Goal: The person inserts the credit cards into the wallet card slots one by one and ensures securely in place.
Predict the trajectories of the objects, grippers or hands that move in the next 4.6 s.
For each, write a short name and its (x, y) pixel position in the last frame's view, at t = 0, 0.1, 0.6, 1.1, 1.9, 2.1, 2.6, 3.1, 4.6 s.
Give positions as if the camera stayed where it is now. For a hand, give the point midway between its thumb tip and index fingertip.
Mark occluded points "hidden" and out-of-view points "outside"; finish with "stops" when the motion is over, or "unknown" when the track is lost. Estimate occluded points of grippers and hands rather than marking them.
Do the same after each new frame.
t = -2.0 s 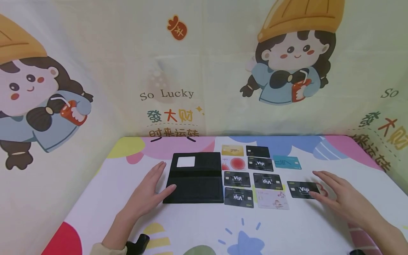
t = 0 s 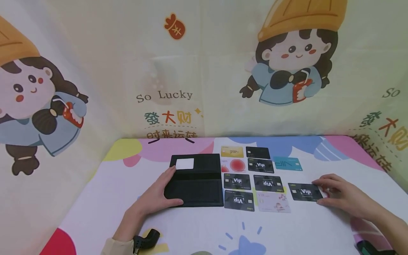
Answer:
black VIP card: (306, 192) (306, 192) (306, 192) (303, 193) (305, 192) (305, 193) (305, 194) (304, 189) (243, 176)
right hand: (317, 195) (317, 195) (318, 195) (316, 194) (318, 194) (316, 194) (316, 197) (315, 192) (253, 179)

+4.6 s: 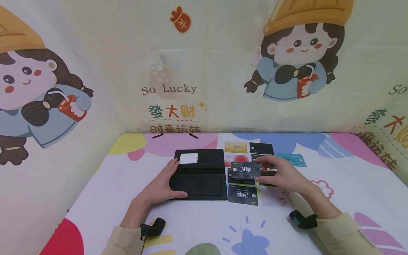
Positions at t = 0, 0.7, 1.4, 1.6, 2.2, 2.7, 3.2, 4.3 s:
black VIP card: (246, 170) (235, 173) (234, 177) (234, 179) (232, 182) (230, 184) (229, 184) (227, 184)
right hand: (256, 173) (245, 176) (243, 179) (243, 182) (240, 184) (238, 186) (237, 187) (233, 187)

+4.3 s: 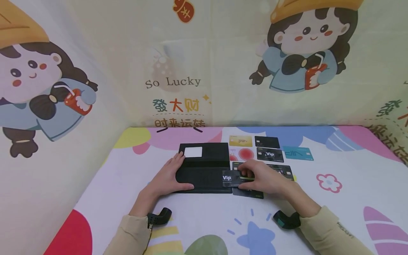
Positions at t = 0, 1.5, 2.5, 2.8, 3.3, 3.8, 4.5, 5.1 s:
right hand: (238, 181) (227, 182) (227, 182) (228, 181) (243, 179) (261, 179) (282, 183) (289, 193)

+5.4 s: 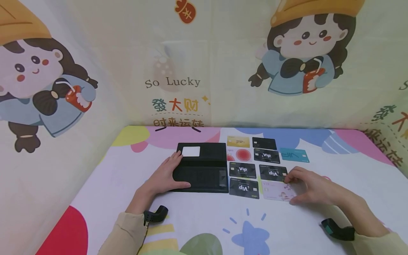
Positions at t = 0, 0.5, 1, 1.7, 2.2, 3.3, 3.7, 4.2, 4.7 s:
pale pink patterned card: (279, 191) (279, 192) (279, 192) (279, 191) (278, 190) (269, 181) (261, 177) (249, 175) (241, 174)
right hand: (287, 195) (288, 195) (287, 195) (288, 195) (287, 192) (279, 184) (270, 181) (259, 178) (250, 177)

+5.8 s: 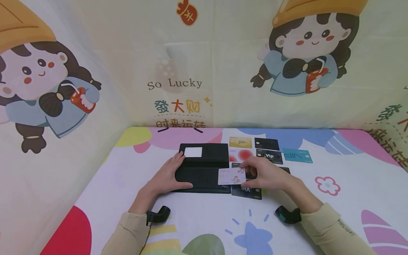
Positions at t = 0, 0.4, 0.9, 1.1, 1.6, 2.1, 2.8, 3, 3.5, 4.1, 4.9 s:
pale pink patterned card: (232, 176) (232, 176) (231, 176) (231, 177) (230, 178) (229, 179) (228, 179) (227, 179) (225, 179) stops
right hand: (240, 180) (240, 180) (239, 180) (240, 180) (237, 181) (239, 182) (236, 183) (234, 183) (229, 183) (225, 183) (223, 182)

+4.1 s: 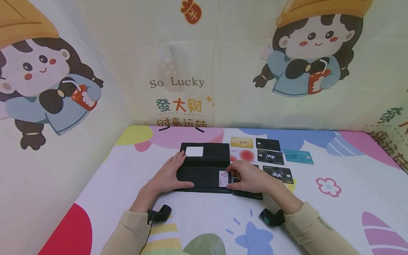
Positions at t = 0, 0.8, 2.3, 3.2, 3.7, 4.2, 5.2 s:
right hand: (227, 182) (225, 182) (233, 181) (229, 182) (228, 182) (232, 182) (248, 187)

